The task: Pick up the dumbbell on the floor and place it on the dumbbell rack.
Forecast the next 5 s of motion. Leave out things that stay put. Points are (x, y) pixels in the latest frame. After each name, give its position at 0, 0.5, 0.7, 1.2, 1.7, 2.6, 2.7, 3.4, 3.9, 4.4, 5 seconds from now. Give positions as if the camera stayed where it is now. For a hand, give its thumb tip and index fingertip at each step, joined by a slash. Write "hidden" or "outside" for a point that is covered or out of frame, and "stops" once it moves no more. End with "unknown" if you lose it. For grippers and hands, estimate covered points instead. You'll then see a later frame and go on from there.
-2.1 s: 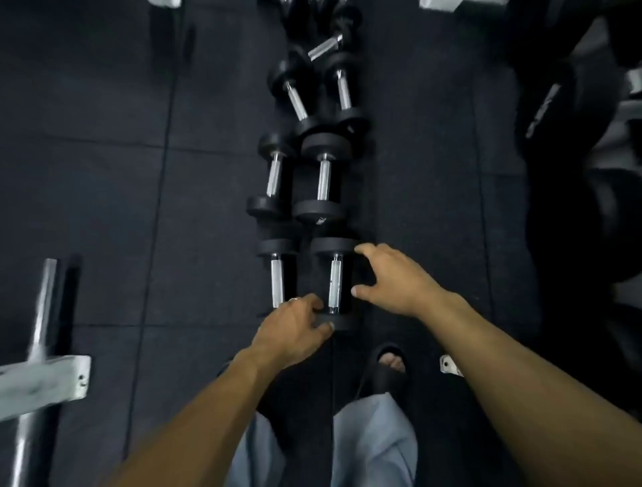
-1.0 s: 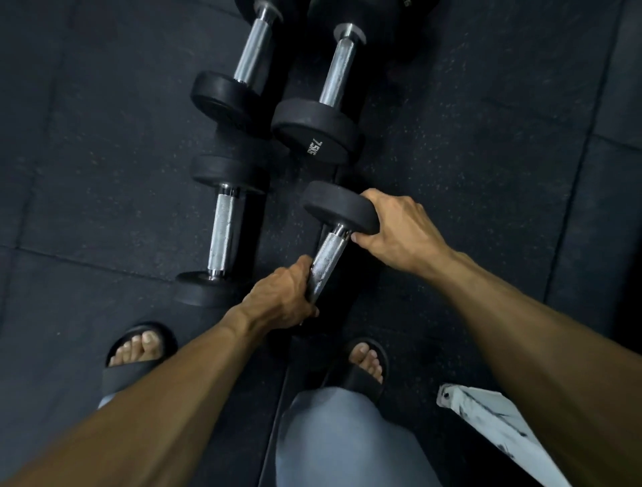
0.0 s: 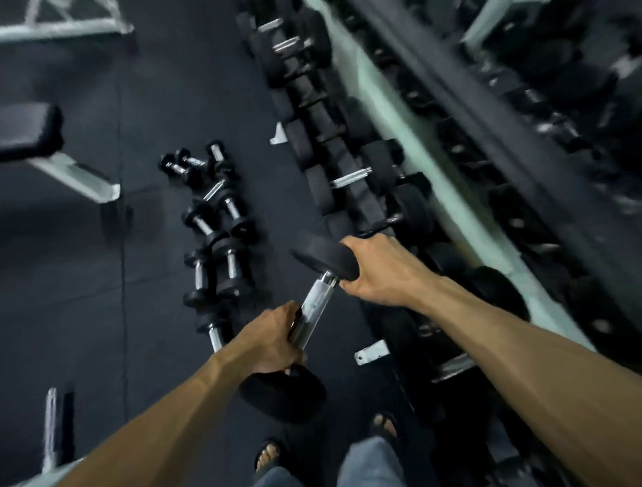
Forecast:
black dumbbell with chrome handle: (311, 316) outside outside outside outside hidden hidden hidden hidden hidden hidden
left hand: (304, 356)/(297, 327) (608, 375)/(592, 324) outside outside outside (367, 325)/(341, 304) (298, 333)/(272, 310) (158, 327)/(146, 332) (202, 347)/(194, 351) (229, 353)/(223, 350) (227, 351)/(222, 349)
right hand: (338, 281)/(337, 253) outside outside outside outside (406, 262)/(395, 218) (332, 266)/(323, 223) (169, 290)/(168, 276) (198, 325)/(194, 309) (206, 330)/(207, 319) (206, 325)/(208, 316)

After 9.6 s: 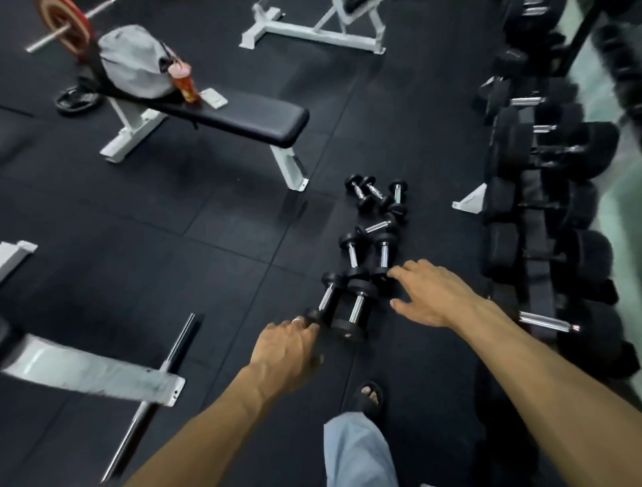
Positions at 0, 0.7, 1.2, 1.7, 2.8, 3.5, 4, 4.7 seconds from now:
black dumbbell with chrome handle: (357, 308) (357, 308) (357, 304) (360, 307) (478, 249) outside outside outside
left hand: (323, 349)/(313, 331) (347, 296)/(340, 290) (360, 313)/(350, 307) (362, 322)/(356, 315) (461, 279)/(453, 265) outside outside outside
right hand: (389, 297)/(389, 273) (365, 279)/(365, 267) (358, 295)/(362, 283) (364, 294)/(364, 286) (501, 239)/(514, 224) outside outside outside

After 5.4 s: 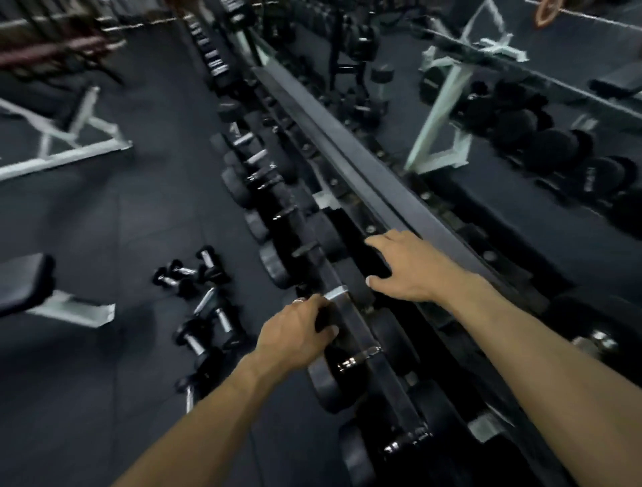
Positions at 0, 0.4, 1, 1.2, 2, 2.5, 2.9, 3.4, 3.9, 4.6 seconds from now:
black dumbbell with chrome handle: (190, 398) (190, 398) (190, 398) (190, 398) (189, 404) (191, 407) (178, 400) (150, 346) (140, 295) (359, 267)
left hand: (337, 327)/(328, 300) (152, 390)/(147, 364) (84, 423)/(80, 416) (113, 405)/(108, 405) (195, 409)/(191, 408) (198, 415)/(193, 411) (186, 410)/(181, 405) (159, 361)/(154, 355) (152, 319)/(138, 311) (361, 299)/(351, 284)
right hand: (364, 278)/(365, 235) (179, 342)/(185, 301) (100, 374)/(104, 351) (129, 371)/(132, 354) (182, 392)/(185, 379) (183, 391)/(184, 378) (168, 383)/(170, 370) (147, 324)/(152, 308) (148, 268)/(156, 243) (370, 232)/(380, 202)

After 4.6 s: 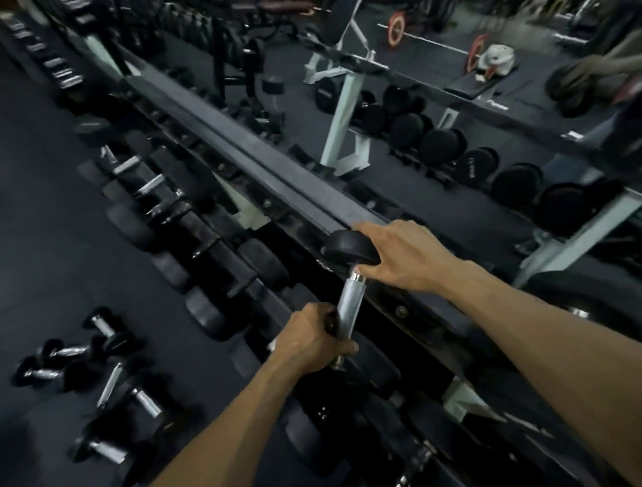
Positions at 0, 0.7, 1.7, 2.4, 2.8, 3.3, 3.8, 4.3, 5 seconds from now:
black dumbbell with chrome handle: (348, 308) (436, 266) (426, 263) stops
black dumbbell with chrome handle: (108, 452) (108, 452) (108, 452) (108, 452) (108, 452) (108, 452) (108, 452) (108, 457) (14, 432)
left hand: (357, 346)/(338, 330) (438, 295)/(423, 283) (323, 294)/(313, 281) outside (4, 470)/outside (70, 472)/(68, 478) (126, 448)/(119, 449) (131, 455)/(124, 455) (49, 435)/(38, 433)
right hand: (350, 263)/(351, 225) (444, 238)/(447, 217) (328, 238)/(324, 203) outside (38, 416)/(31, 397) (68, 440)/(58, 429) (89, 454)/(79, 444) (86, 453)/(78, 447) outside

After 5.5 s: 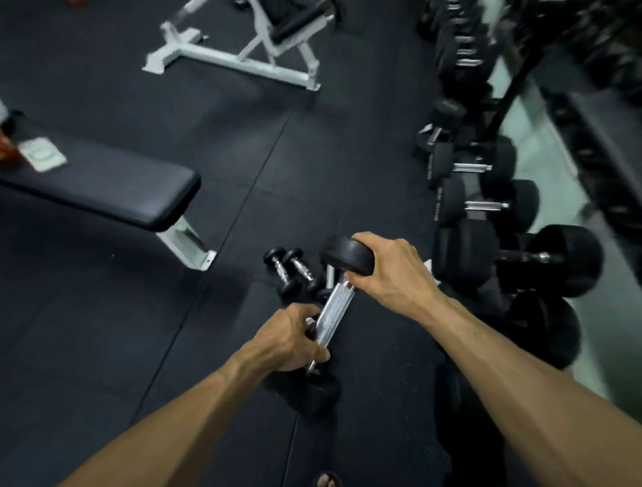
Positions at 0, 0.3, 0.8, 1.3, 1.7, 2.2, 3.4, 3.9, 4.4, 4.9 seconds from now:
black dumbbell with chrome handle: (332, 315) (432, 342) outside outside outside outside hidden hidden hidden hidden
left hand: (328, 353)/(326, 329) (414, 389)/(410, 363) outside outside outside outside (362, 358)/(345, 340) (320, 350)/(306, 342) (316, 367)/(307, 367) (322, 388)/(314, 380)
right hand: (344, 274)/(346, 249) (467, 293)/(480, 242) outside outside outside outside (413, 314)/(420, 281) (345, 325)/(344, 303) (311, 347)/(313, 327) (311, 353)/(312, 342)

